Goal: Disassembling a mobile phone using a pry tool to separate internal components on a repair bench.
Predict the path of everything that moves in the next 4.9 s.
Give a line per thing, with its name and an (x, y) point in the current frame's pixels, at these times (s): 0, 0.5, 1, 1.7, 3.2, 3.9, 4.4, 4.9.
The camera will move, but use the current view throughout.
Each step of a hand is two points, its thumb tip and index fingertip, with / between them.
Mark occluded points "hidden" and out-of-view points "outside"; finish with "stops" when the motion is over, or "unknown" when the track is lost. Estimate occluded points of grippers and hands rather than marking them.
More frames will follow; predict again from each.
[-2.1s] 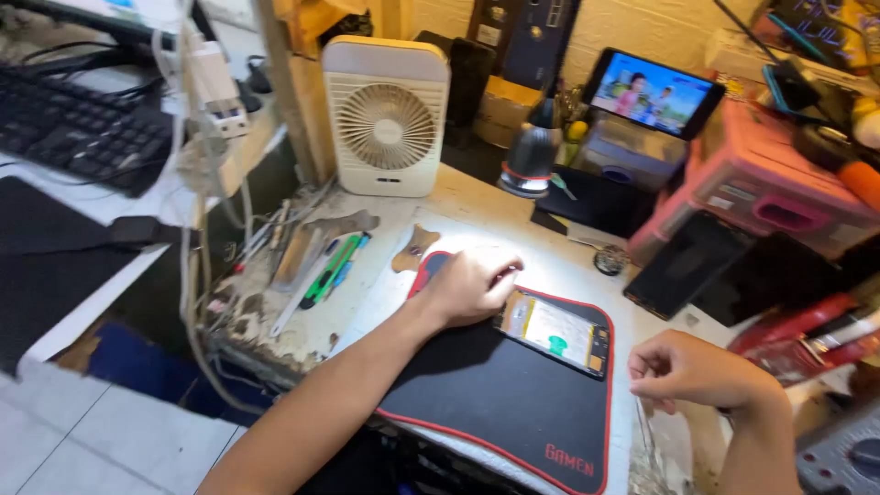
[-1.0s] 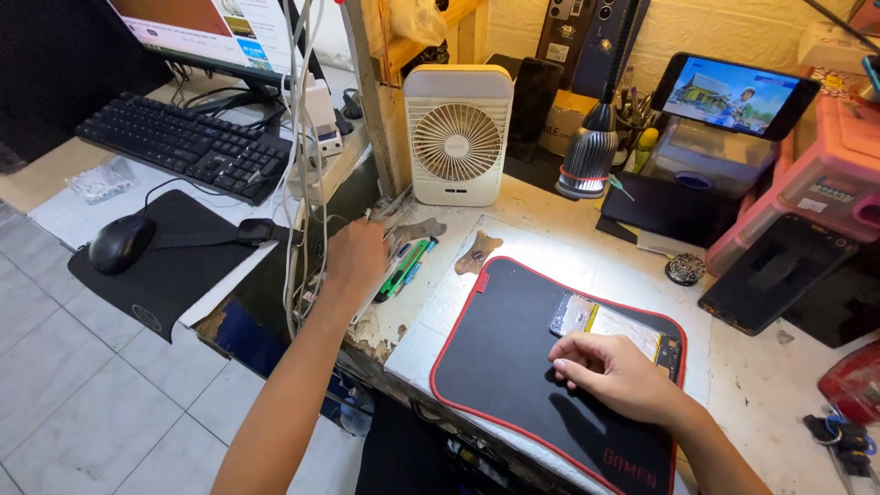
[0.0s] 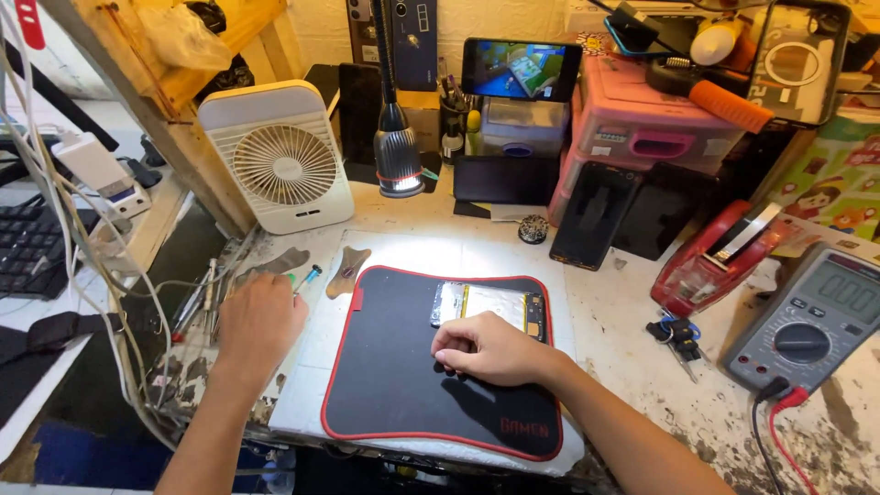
small teal-handled tool: (305, 281) (385, 213) (413, 150) (448, 69) hidden hidden hidden hidden
left hand: (296, 301)/(283, 304) (391, 198)/(388, 198) (419, 108)/(418, 113) (449, 89)/(443, 56) (229, 325)/(223, 292) (226, 323)/(213, 338) (214, 324)/(215, 313) (187, 321)/(200, 337)

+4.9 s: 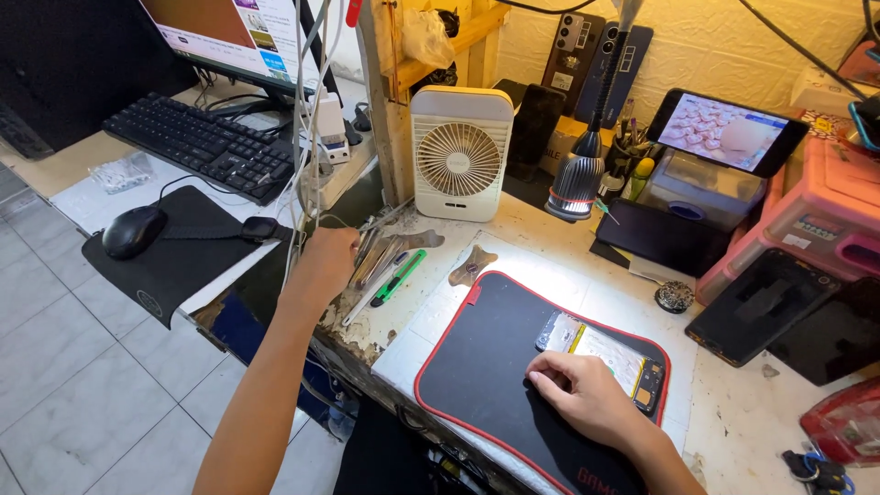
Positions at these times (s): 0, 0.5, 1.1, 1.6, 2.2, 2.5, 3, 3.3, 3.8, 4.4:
left hand: (344, 248)/(348, 265) (362, 264)/(357, 269) (384, 321)/(375, 316) (391, 316)/(376, 321) (403, 324)/(382, 325) (407, 327)/(389, 337) stops
right hand: (533, 376)/(530, 386) (520, 394)/(517, 394) (521, 391)/(523, 390) (520, 387)/(509, 360) (519, 395)/(502, 353) (517, 394)/(503, 375) stops

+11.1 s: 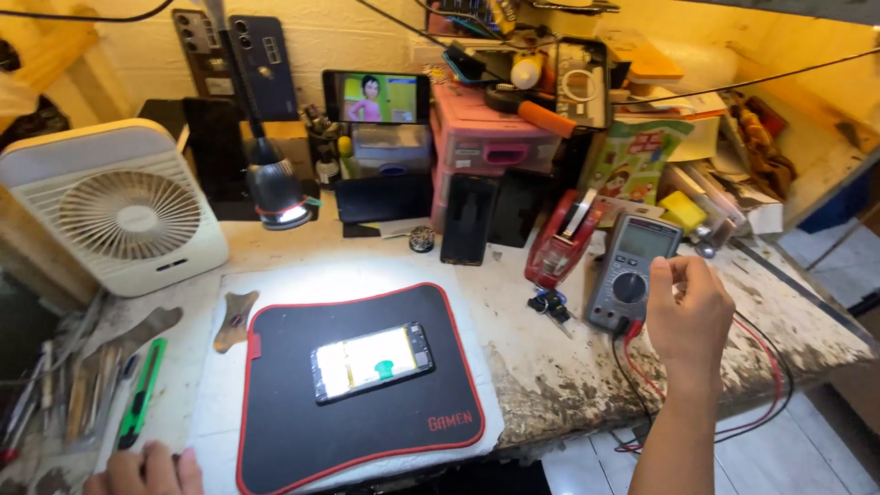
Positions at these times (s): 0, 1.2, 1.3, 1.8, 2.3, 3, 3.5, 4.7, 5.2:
opened smartphone with exposed battery: (373, 362) (384, 359) (390, 350) stops
slim silver screwdriver: (678, 286) (441, 261) (441, 260) (400, 278) (369, 295) (362, 302) (360, 292) hidden (355, 310)
right hand: (655, 264)/(652, 283) (431, 283)/(430, 249) (431, 281)/(430, 245) (388, 293)/(399, 258) (359, 296)/(360, 278) (360, 299)/(361, 281) (356, 296)/(348, 279) (356, 315)/(344, 302) (344, 318)/(356, 302)

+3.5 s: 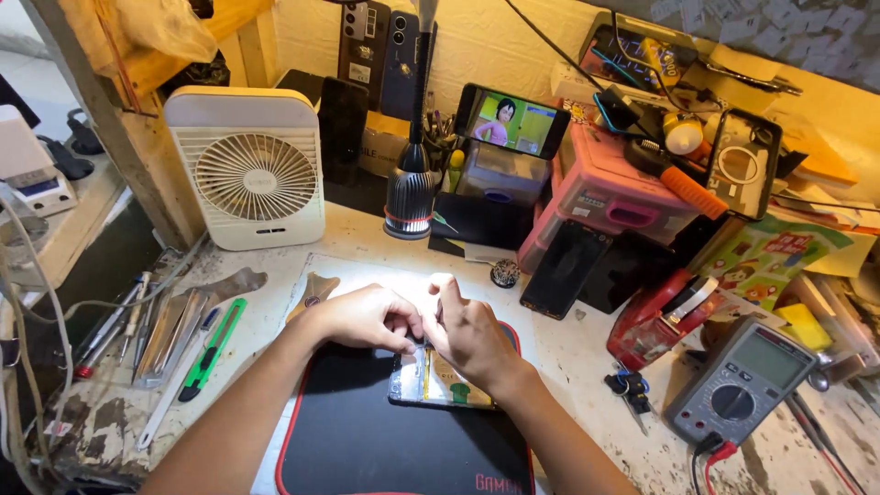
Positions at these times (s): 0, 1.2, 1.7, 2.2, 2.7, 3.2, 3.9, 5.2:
slim silver screwdriver: (436, 313) hidden (429, 332) (437, 333) hidden hidden (439, 329) (431, 332)
right hand: (431, 316)/(428, 297) (427, 337)/(421, 321) (415, 337)/(433, 326) (427, 338)/(438, 324) (435, 332)/(434, 333) (437, 331)/(434, 332) (438, 329)/(437, 322) (438, 327)/(434, 319)

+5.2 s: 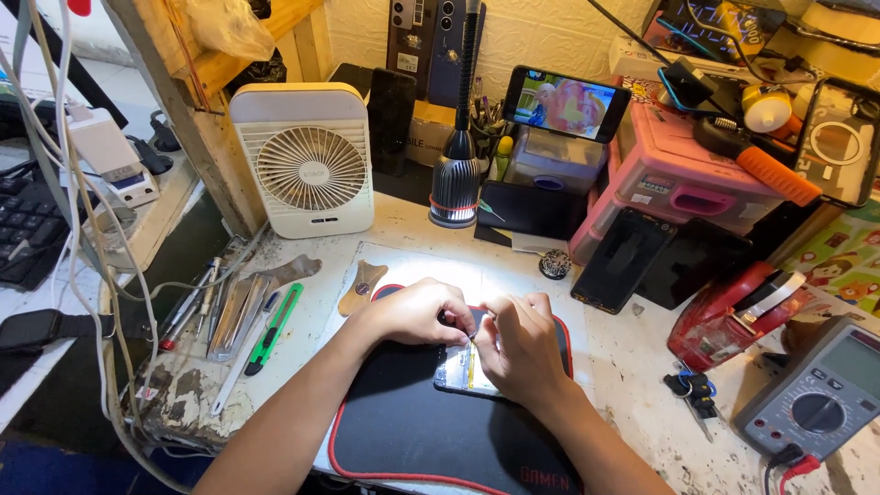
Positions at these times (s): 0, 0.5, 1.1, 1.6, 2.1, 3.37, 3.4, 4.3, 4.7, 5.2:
opened smartphone with exposed battery: (491, 371) (491, 371) (492, 368) (492, 369) (488, 365) (488, 365) (488, 365) (502, 354) (508, 355) (509, 365)
slim silver screwdriver: (477, 323) (483, 321) (486, 319) (498, 314) (488, 316) (467, 311) (467, 312) (484, 305) (477, 312) (482, 315)
left hand: (466, 341)/(466, 333) (465, 340)/(462, 335) (464, 339)/(464, 332) (467, 330)/(467, 329) (444, 300)/(426, 316) (432, 328)/(406, 333) (431, 337)/(405, 338) (451, 359)/(445, 334) (464, 403)/(461, 333) (467, 391)/(471, 333)
right hand: (485, 319)/(481, 310) (477, 323)/(479, 304) (485, 327)/(482, 304) (489, 322)/(498, 295) (470, 321)/(483, 296) (452, 314)/(454, 289) (453, 315)/(455, 290) (474, 315)/(482, 293) (482, 327)/(476, 310) (487, 332)/(480, 305)

